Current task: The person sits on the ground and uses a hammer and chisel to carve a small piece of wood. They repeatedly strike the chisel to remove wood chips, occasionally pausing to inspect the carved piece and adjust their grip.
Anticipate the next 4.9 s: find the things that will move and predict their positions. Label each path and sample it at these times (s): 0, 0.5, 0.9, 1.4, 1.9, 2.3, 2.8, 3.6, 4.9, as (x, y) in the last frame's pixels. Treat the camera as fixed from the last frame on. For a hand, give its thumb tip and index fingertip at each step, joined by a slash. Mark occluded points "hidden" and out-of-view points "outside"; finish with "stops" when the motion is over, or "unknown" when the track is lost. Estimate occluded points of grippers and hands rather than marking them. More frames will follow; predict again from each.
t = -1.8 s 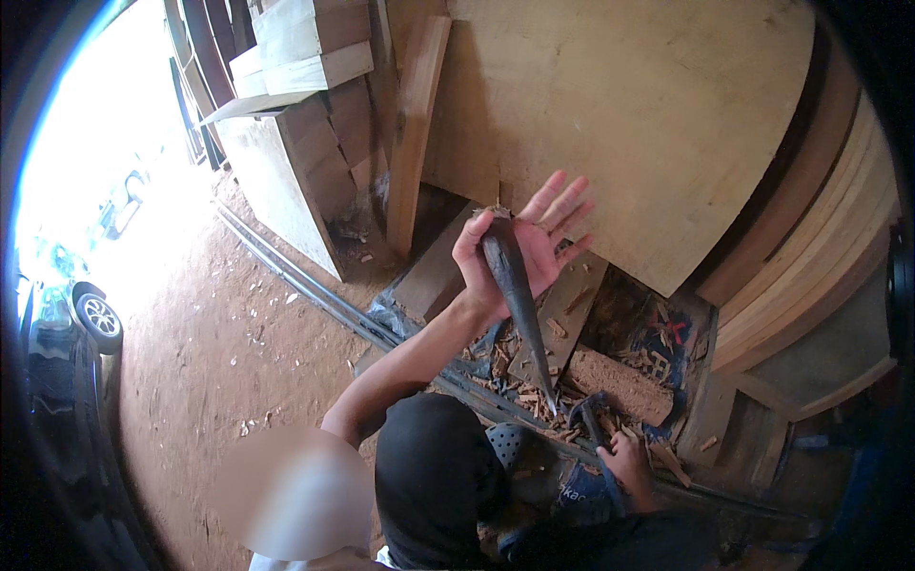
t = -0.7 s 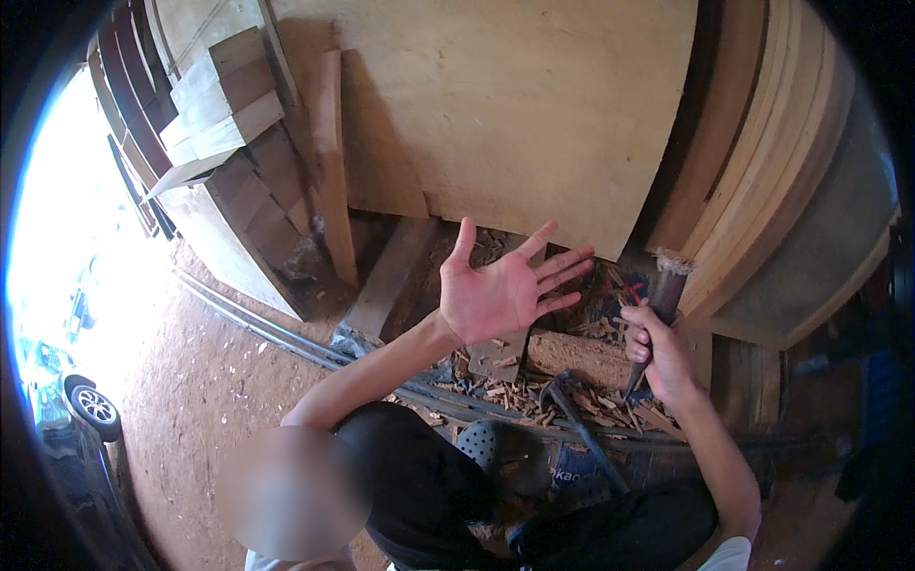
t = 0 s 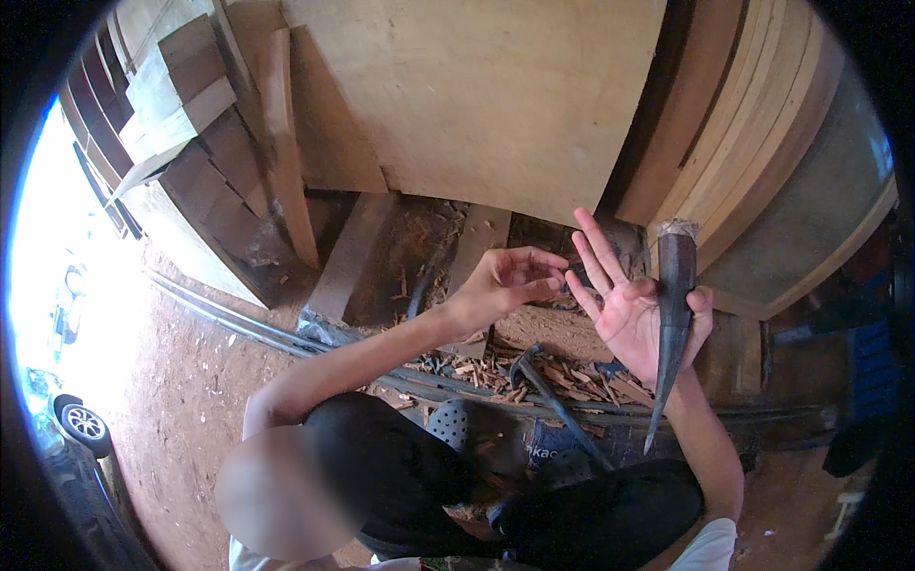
chisel with dark wooden handle: (673, 325) (677, 332) (662, 333) (647, 337) (635, 346) (636, 341) (624, 339) (603, 345) (585, 364)
left hand: (560, 287)/(566, 266) (580, 327)/(587, 319) (574, 334)/(578, 326) (586, 334)/(582, 316) (596, 335)/(584, 320) (595, 334)/(585, 312) (601, 323)/(594, 307) (589, 336)/(571, 350) (567, 343)/(582, 313)
right hand: (712, 288)/(660, 281) (716, 301)/(634, 232) (698, 306)/(609, 234) (684, 312)/(595, 236) (674, 322)/(580, 245) (675, 320)/(583, 244) (646, 338)/(569, 267) (604, 364)/(533, 328) (554, 404)/(521, 368)

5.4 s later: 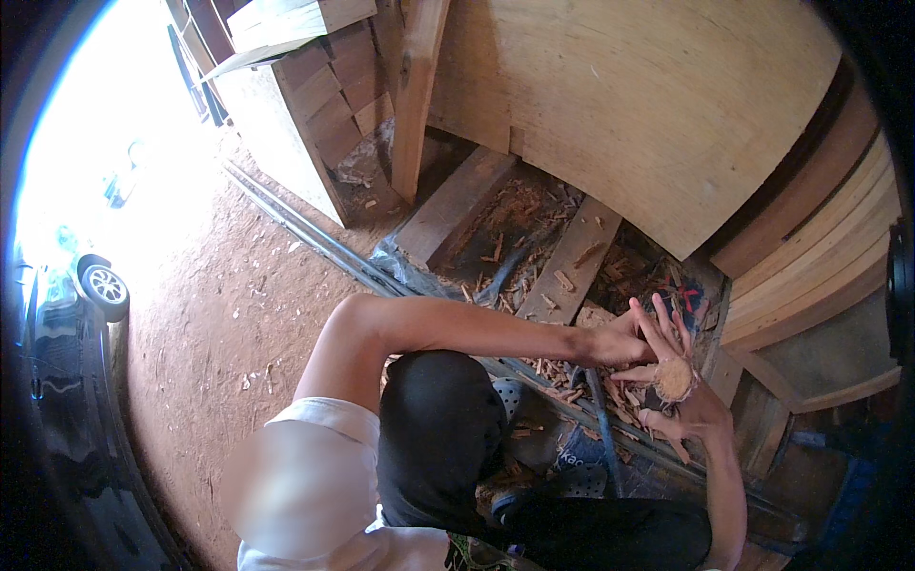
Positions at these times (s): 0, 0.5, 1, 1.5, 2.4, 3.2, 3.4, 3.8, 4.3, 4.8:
chisel with dark wooden handle: (668, 388) (666, 389) (684, 367) (666, 328) (585, 269) (585, 288) (585, 293) (583, 296) (594, 297) (616, 303)
left hand: (657, 364)/(671, 354) (656, 354)/(670, 354) (646, 296)/(652, 308) (682, 366)/(691, 317) (609, 231)/(597, 234) (610, 280)/(602, 277) (608, 286)/(600, 281) (605, 288)/(595, 283) (619, 285)/(615, 282) (636, 304)/(632, 301)
right hand: (641, 416)/(623, 384) (651, 409)/(633, 332) (655, 383)/(662, 305) (641, 341)/(647, 315) (643, 388)/(631, 371) (593, 449)/(608, 434) (592, 449)/(608, 435) (593, 447)/(609, 434) (595, 445)/(608, 433) (601, 448)/(614, 440)

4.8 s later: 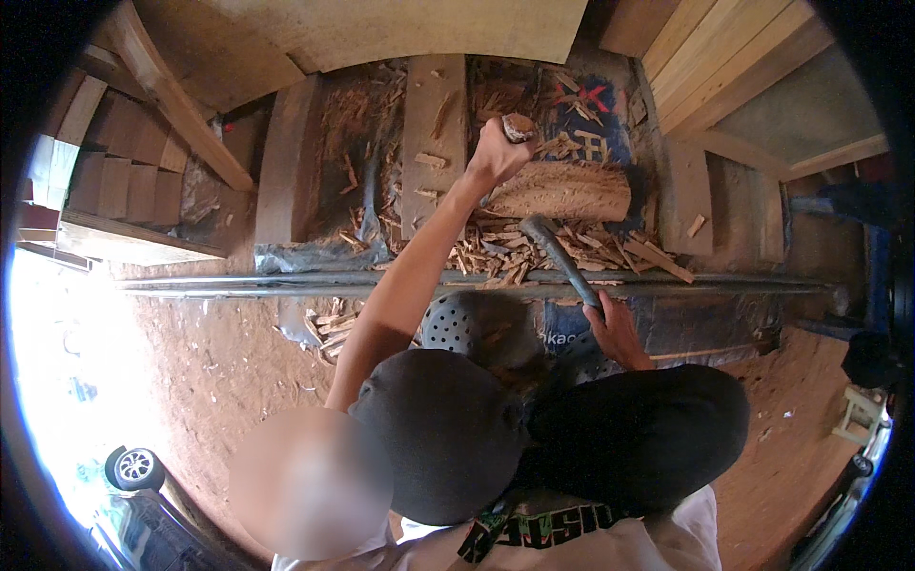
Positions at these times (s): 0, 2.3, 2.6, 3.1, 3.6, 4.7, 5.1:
chisel with dark wooden handle: (506, 148) (431, 193) (437, 185) (436, 189) (437, 193) (444, 183) (441, 165)
metal claw hammer: (579, 284) (581, 266) stops
left hand: (531, 137)/(525, 137) (442, 163)/(428, 173) (443, 164)/(428, 176) (440, 168)/(426, 178) (438, 172)/(426, 179) (455, 158)/(443, 166) (453, 138)/(428, 140)
right hand: (587, 310)/(597, 293) (575, 290)/(590, 282) stops

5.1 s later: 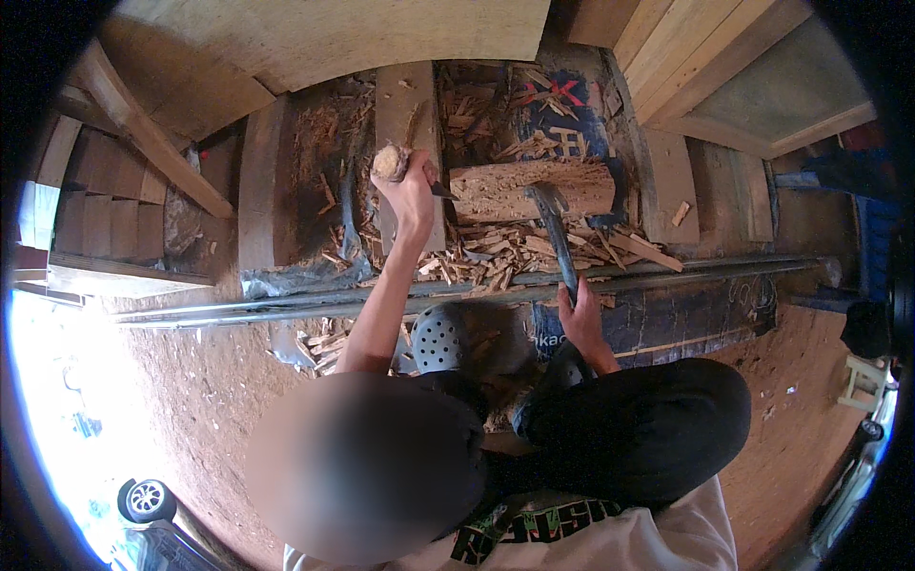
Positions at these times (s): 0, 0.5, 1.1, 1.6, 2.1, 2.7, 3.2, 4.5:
chisel with dark wooden handle: (415, 177) (429, 166) (452, 164) (443, 171) (462, 168) (478, 171) (471, 160) (469, 155)
metal claw hammer: (565, 266) (565, 266) (567, 266) (579, 255) (603, 218) (603, 178) (598, 164) (666, 92)
left hand: (424, 149)/(399, 153) (453, 140)/(425, 138) (482, 138)/(473, 156) (467, 144)/(457, 158) (482, 145)/(477, 158) (498, 154)/(491, 158) (494, 144)/(486, 151) (491, 140)/(485, 146)
right hand: (561, 287)/(576, 280) (561, 287)/(573, 284) (559, 288)/(573, 278) (567, 259)/(575, 261) (596, 226)/(600, 233) (578, 181)/(597, 185) (579, 168)/(598, 177) (645, 54)/(647, 86)

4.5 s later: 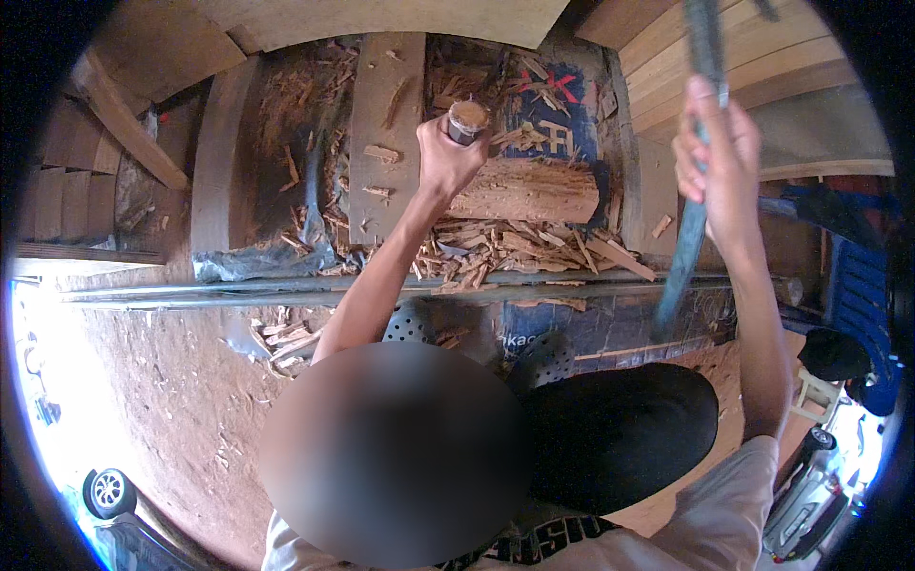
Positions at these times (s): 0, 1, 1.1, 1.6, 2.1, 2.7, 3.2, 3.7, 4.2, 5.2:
chisel with dark wooden handle: (457, 143) (457, 140) (457, 134) (448, 121) (450, 125) (449, 123) (449, 166) (372, 213) (383, 192) (453, 132)
metal claw hammer: (705, 128) (605, 182) (600, 206) (575, 246) (602, 233) (560, 242) (557, 250) stops
left hand: (484, 129)/(476, 134) (480, 128)/(474, 130) (481, 125)/(475, 127) (480, 97)/(468, 109) (481, 108)/(474, 110) (475, 97)/(462, 108) (477, 144)/(467, 143) (356, 180)/(349, 193) (391, 154)/(375, 166) (482, 110)/(476, 111)
right hand: (697, 87)/(684, 115) (584, 175)/(598, 201) (582, 200)/(594, 220) (566, 246)/(579, 240) (588, 228)/(592, 230) (549, 243)/(561, 238) (546, 249)/(558, 250) stops

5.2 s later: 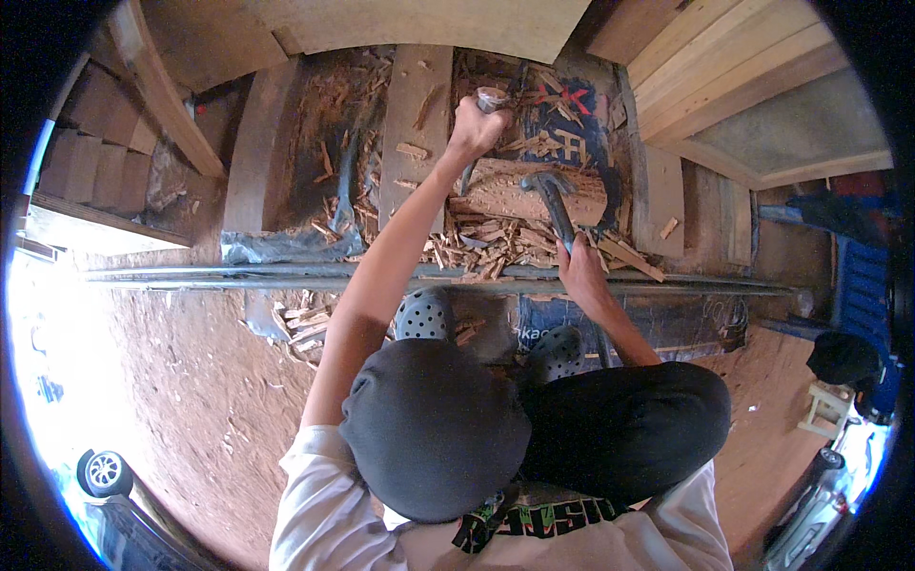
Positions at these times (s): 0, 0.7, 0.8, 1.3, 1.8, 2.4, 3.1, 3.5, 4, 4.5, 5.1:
chisel with dark wooden handle: (476, 136) (459, 138) (450, 138) (436, 154) (434, 143) (469, 153) (473, 148) (471, 138) (474, 141) (450, 150) (454, 190)
metal claw hammer: (569, 247) (570, 246) (569, 246) (569, 245) (570, 244) (671, 139) (589, 160) (581, 241) (577, 248) (574, 247) (570, 245)
left hand: (503, 116)/(497, 118) (483, 127)/(475, 122) (462, 121)/(458, 117) (458, 142)/(442, 139) (455, 114)/(448, 131) (495, 139)/(489, 147) (501, 136)/(499, 139) (504, 123)/(498, 125) (501, 121)/(489, 129) (453, 103)/(448, 108) (468, 157)/(459, 167)
right hand: (559, 245)/(572, 247) (558, 243)/(571, 245) (557, 244)/(569, 247) (559, 244)/(571, 248) (559, 241)/(569, 242) (653, 154)/(651, 182) (567, 157)/(588, 172) (566, 234)/(576, 239) (563, 246)/(574, 250) stops

